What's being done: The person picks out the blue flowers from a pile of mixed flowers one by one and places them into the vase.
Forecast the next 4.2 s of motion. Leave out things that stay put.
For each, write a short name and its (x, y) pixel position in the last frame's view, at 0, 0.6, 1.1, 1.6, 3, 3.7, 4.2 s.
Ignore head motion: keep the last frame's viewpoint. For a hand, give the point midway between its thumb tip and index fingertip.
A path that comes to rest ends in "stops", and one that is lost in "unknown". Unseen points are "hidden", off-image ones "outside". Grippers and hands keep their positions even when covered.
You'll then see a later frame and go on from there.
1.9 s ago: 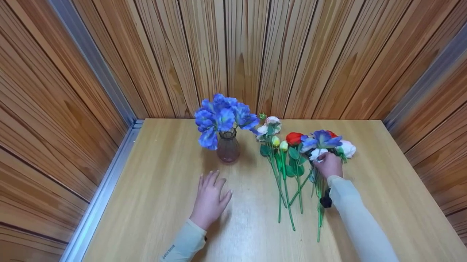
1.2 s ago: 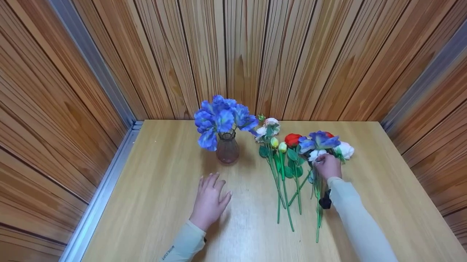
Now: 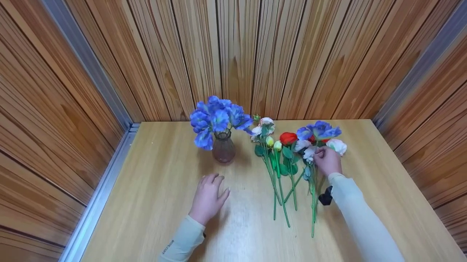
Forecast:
blue iris flower: (320, 132) (322, 127) (315, 127) (301, 127) (260, 140) (244, 147) (244, 152)
left hand: (230, 183) (234, 181) (236, 179) (240, 177) (252, 176) (251, 178) (248, 181)
right hand: (319, 154) (320, 151) (314, 152) (300, 153) (261, 166) (246, 174) (246, 174)

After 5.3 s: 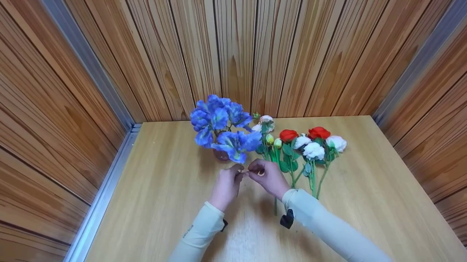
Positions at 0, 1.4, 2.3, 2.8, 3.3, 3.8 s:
blue iris flower: (237, 144) (214, 131) (209, 104) (209, 102) (211, 107) (212, 112)
left hand: (247, 173) (237, 153) (229, 124) (227, 121) (227, 124) (228, 128)
right hand: (250, 172) (259, 180) (266, 180) (269, 180) (270, 182) (271, 183)

